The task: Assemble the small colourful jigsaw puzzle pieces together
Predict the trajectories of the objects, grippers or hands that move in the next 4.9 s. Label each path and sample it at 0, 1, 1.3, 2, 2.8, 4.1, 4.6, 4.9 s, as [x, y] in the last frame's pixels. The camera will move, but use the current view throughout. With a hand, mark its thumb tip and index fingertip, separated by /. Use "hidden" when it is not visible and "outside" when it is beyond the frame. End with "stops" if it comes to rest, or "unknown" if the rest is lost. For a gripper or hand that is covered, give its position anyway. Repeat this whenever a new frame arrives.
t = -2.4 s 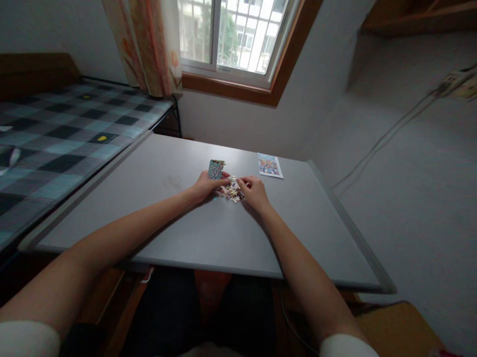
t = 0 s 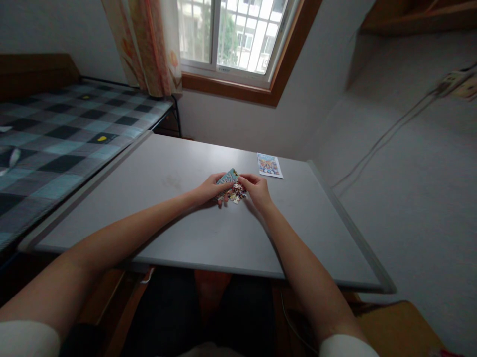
left hand: [238, 184]/[234, 184] [236, 181]/[235, 186] [235, 181]/[235, 186] [236, 181]/[236, 186] [234, 178]/[235, 183] [234, 179]/[232, 176] stops

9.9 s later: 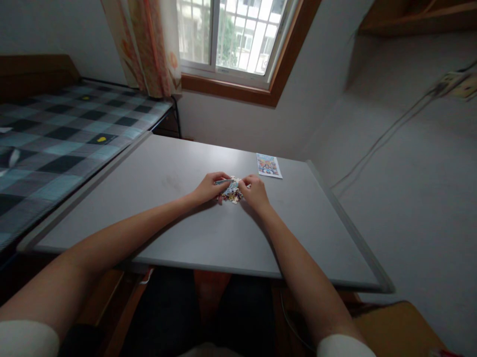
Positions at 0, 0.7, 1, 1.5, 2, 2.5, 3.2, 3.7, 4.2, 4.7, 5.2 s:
right hand: [240, 181]/[239, 188] [233, 179]/[232, 182] [235, 178]/[232, 180] [237, 177]/[235, 179] [235, 178]/[235, 179] [233, 178]/[236, 180] [234, 177]/[236, 180] [234, 177]/[237, 180] [234, 177]/[236, 181] stops

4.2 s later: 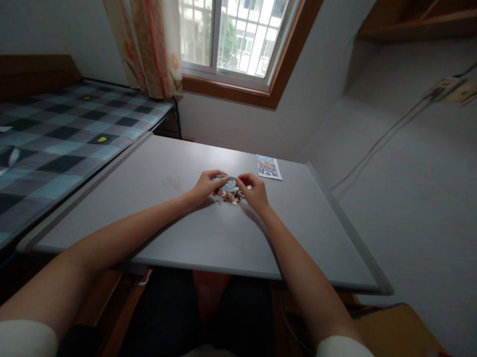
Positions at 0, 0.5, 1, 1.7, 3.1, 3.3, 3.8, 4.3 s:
partly assembled blue jigsaw section: [227, 182] [226, 181] [226, 183] [222, 180] [226, 188] [225, 189] [224, 192] [230, 185]
left hand: [233, 178]/[229, 181] [233, 180]/[229, 181] [233, 179]/[228, 182] [228, 173]/[224, 175] [232, 180]/[231, 181] [232, 180]/[230, 182] [229, 177]/[227, 178] [226, 169]/[229, 176]

